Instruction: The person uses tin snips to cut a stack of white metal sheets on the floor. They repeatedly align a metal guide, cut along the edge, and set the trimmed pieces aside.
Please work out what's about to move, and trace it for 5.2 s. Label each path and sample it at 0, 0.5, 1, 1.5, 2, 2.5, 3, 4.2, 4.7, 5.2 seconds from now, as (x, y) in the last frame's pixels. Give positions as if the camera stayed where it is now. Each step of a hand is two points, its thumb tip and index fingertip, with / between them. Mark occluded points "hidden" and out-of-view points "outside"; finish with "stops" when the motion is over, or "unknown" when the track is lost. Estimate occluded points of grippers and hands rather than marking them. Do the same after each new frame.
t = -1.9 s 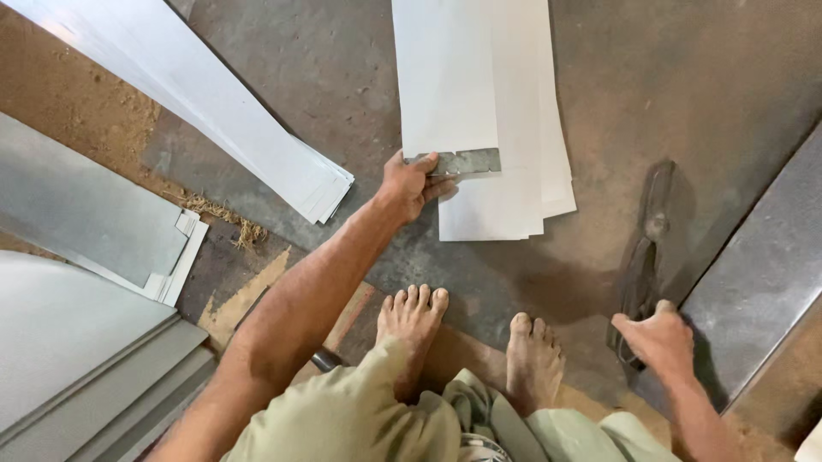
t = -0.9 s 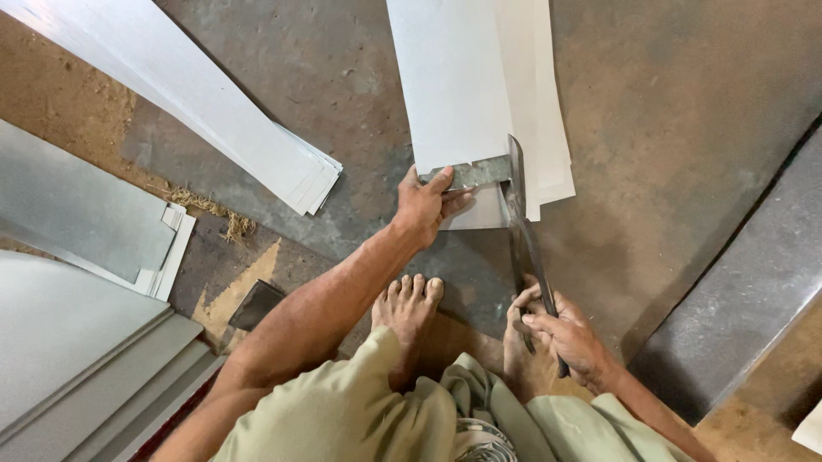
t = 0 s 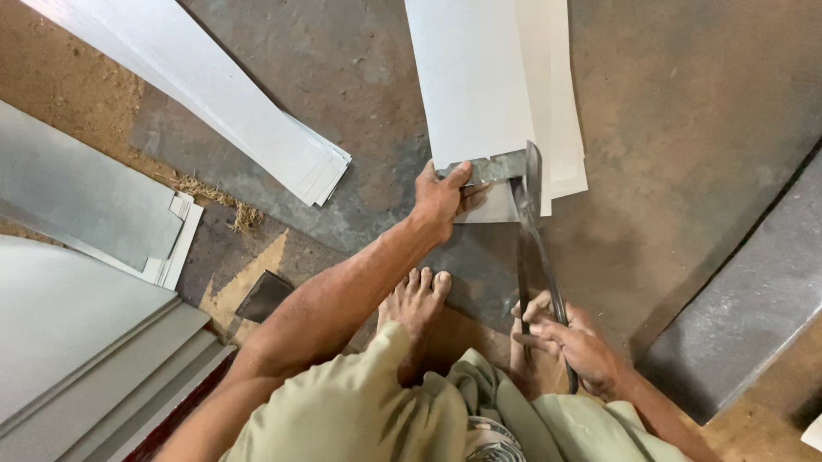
tin snips: (533, 246) (517, 238) (517, 235) (518, 236) (518, 236) (520, 236) (513, 239) (594, 256) stops
notched metal guide: (484, 169) (496, 168) (498, 165) (515, 160) (515, 160) (513, 162) (531, 161) hidden hidden (519, 229)
bunch of white metal sheets: (471, 77) (477, 84) (480, 80) (487, 80) (490, 81) (492, 79) (504, 78) (622, 163) outside (471, 111)
left hand: (467, 164)/(461, 159) (475, 164)/(468, 159) (477, 166)/(472, 160) (488, 160)/(479, 165) (490, 159)/(483, 165) (466, 174)/(466, 184) (485, 175)/(485, 182) (455, 213)/(413, 140) (451, 196)/(443, 186) (417, 232)/(412, 215)
right hand: (535, 325)/(530, 320) (521, 314)/(514, 302) (519, 308)/(512, 304) (522, 310)/(515, 301) (521, 308)/(513, 305) (525, 315)/(518, 309) (526, 317)/(520, 307) (804, 245)/(780, 194) unknown

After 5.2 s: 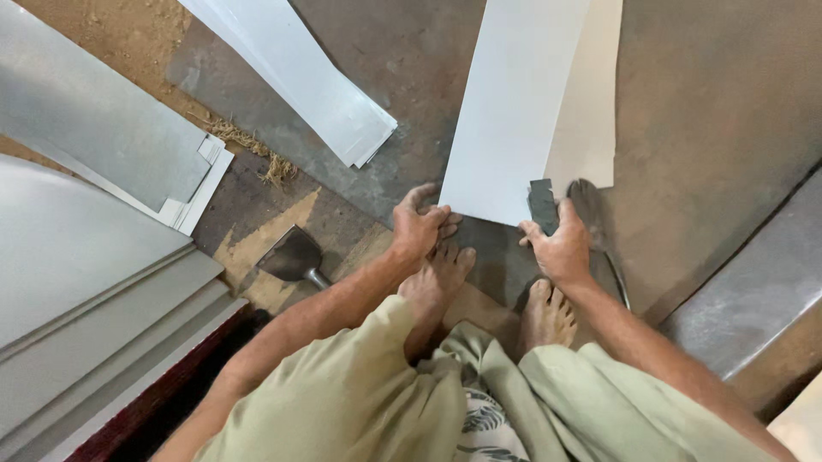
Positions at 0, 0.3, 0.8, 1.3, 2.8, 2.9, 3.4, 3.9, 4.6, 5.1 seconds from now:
tin snips: (600, 244) (600, 244) (600, 244) (600, 244) (580, 250) (574, 249) (573, 235) (574, 236) (555, 253) (561, 235)
notched metal guide: (545, 212) (525, 214) (483, 208) (483, 206) (526, 140) (528, 140) (538, 162) (540, 167) (551, 164) (555, 165)
bunch of white metal sheets: (516, 96) (511, 113) (513, 119) (502, 129) (532, 68) (532, 70) (541, 86) (542, 93) (552, 96) (555, 96)
left hand: (446, 205)/(441, 189) (444, 200)/(446, 187) (445, 197)/(450, 195) (438, 197)/(433, 190) (510, 132)/(507, 126) (510, 133)/(506, 127) (522, 157)/(514, 151) (526, 162)/(518, 155) (533, 161)/(528, 156) (539, 161)/(533, 158)
right hand: (526, 222)/(539, 205) (519, 225)/(529, 209) (493, 227)/(485, 193) (517, 231)/(525, 200) (588, 342)/(609, 333) (583, 341)/(597, 342) (571, 319)/(565, 299) (577, 307)/(570, 294) (563, 336)/(553, 313) (568, 319)/(548, 284)

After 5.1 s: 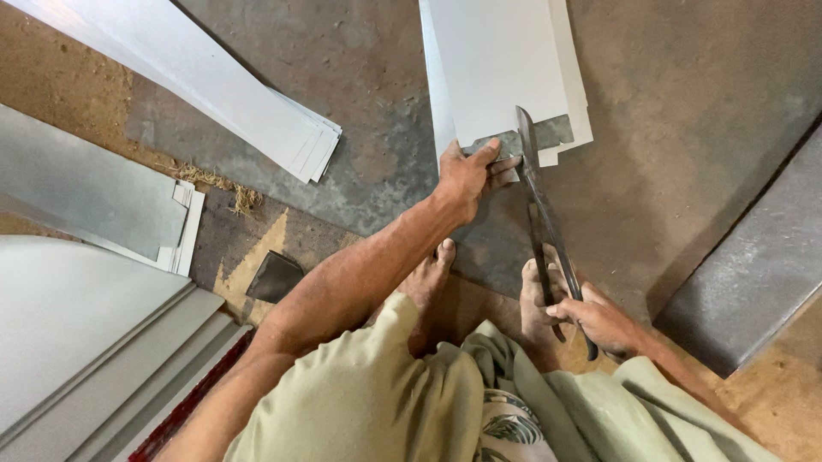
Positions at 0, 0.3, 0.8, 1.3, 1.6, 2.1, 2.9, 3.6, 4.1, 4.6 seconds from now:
tin snips: (539, 216) (539, 218) (536, 220) (533, 222) (534, 218) (526, 225) (522, 222) (657, 212) stops
notched metal guide: (516, 140) (516, 142) (531, 139) (531, 140) (530, 141) (541, 136) (545, 135) (308, 160) (310, 37) (310, 37)
bunch of white metal sheets: (498, 64) (499, 67) (507, 67) (508, 69) (508, 68) (519, 67) (521, 66) (323, 61) (290, 2) (290, 2)
white metal sheet: hidden hidden hidden hidden hidden hidden hidden (491, 61) (509, 55) (518, 60)
left hand: (496, 141)/(492, 137) (496, 144)/(494, 143) (505, 141)/(505, 148) (506, 143)/(506, 151) (485, 148)/(482, 159) (491, 154)/(493, 162) (494, 153)/(496, 160) (260, 157)/(271, 153) (240, 63)/(237, 64) (429, 140)/(438, 148)
right hand: (556, 309)/(531, 272) (547, 307)/(529, 285) (552, 317)/(530, 278) (546, 312)/(528, 287) (549, 311)/(531, 288) (549, 317)/(527, 282) (545, 308)/(527, 275) (650, 279)/(656, 256) (576, 160)/(577, 151) (585, 154)/(593, 148)

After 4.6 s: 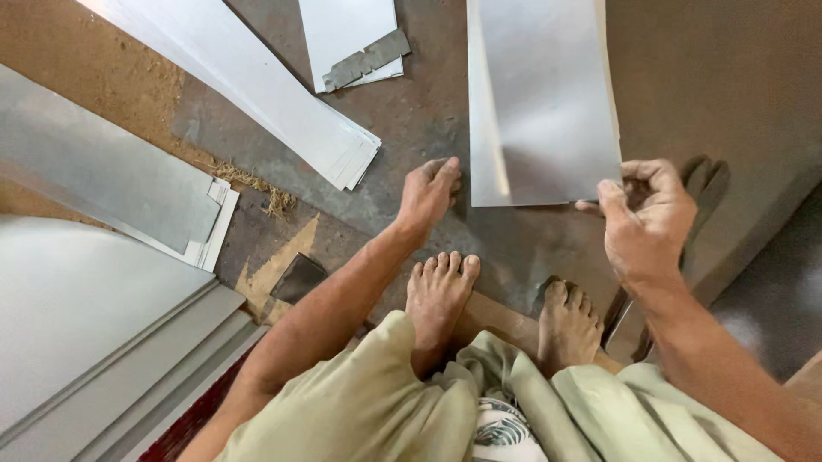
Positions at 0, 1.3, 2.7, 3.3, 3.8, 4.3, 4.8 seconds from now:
white metal sheet: (546, 96) (533, 117) (537, 120) (529, 36) (530, 40) (536, 49) (517, 101)
left hand: (455, 160)/(461, 169) (472, 213)/(468, 206) (470, 235)/(473, 233) (477, 216)/(472, 210) (470, 216)/(471, 200) (457, 217)/(458, 198) (461, 219)/(459, 195)
right hand: (602, 183)/(610, 178) (573, 210)/(573, 204) (575, 219)/(577, 203) (554, 224)/(562, 199) (560, 216)/(570, 198) (543, 229)/(557, 199) (542, 234)/(553, 199)

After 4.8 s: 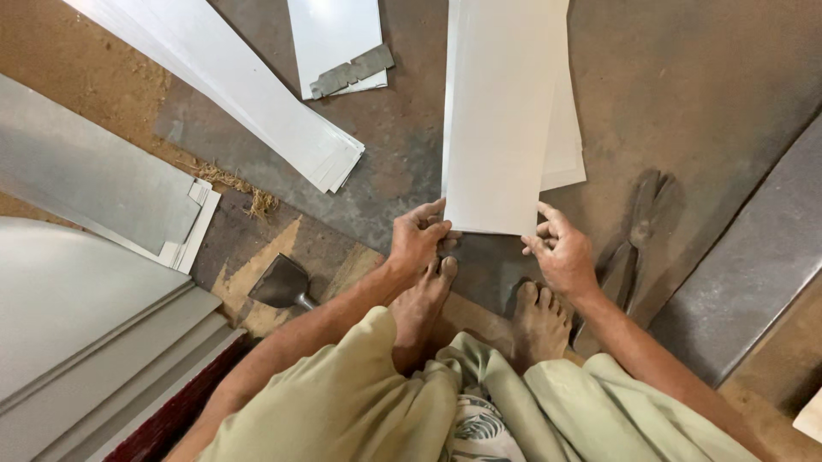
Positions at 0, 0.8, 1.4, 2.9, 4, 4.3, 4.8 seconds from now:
notched metal guide: (352, 72) (352, 72) (352, 72) (482, 247) (345, 87) (370, 143) (472, 161)
white metal sheet: (501, 113) (519, 129) (657, 112) (501, 176) outside (321, 17) (400, 73)
white metal sheet: hidden hidden (491, 128) hidden (517, 72) (521, 64) (522, 96)
left hand: (448, 223)/(446, 200) (443, 219)/(448, 209) (383, 160)/(382, 149) (449, 245)/(437, 226) (307, 121)/(312, 112) (343, 173)/(343, 166) (449, 197)/(458, 194)
right hand: (526, 237)/(535, 204) (561, 206)/(554, 196) (686, 203)/(698, 187) (541, 258)/(537, 247) (536, 212)/(543, 214) (552, 214)/(564, 198) (549, 217)/(555, 201)

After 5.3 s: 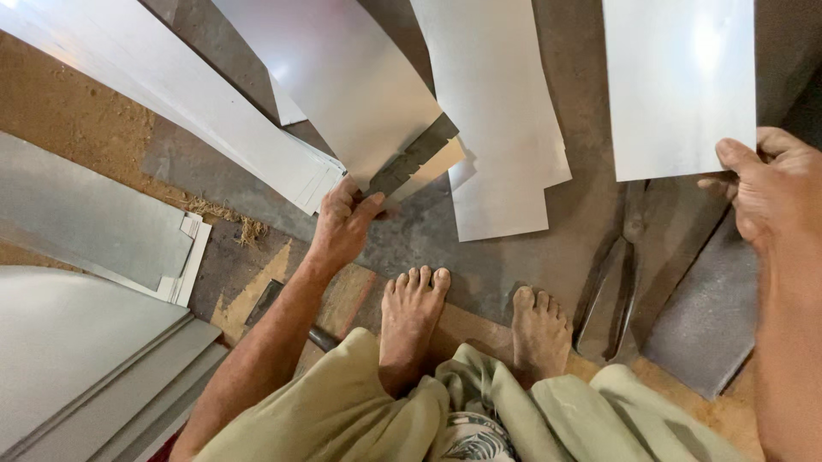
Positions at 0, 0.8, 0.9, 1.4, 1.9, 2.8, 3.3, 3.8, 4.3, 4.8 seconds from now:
notched metal guide: (411, 158) (490, 212) (486, 210) (447, 236) (429, 251) (397, 277) (397, 277) (403, 281) (446, 249) (441, 245)
white metal sheet: (353, 83) (485, 121) (484, 120) (466, 143) (452, 152) (453, 168) (455, 178) (460, 179) (457, 176) (448, 180)
white metal sheet: (681, 83) (667, 127) stops
left hand: (381, 194)/(386, 185) (458, 222)/(439, 214) (447, 208)/(425, 203) (443, 175)/(412, 136) (439, 272)/(418, 207) (423, 224)/(417, 226) (424, 231)/(420, 244) (391, 291)/(390, 269) (405, 241)/(392, 226) (408, 242)/(399, 238)
right hand: (722, 138)/(725, 136) (529, 227)/(529, 210) (529, 229)/(530, 212) (519, 260)/(525, 218) (500, 263)/(512, 222) (501, 227)/(503, 221) (500, 232)/(507, 229) (505, 233)/(510, 230) (503, 237)/(507, 232) (475, 266)/(481, 235)

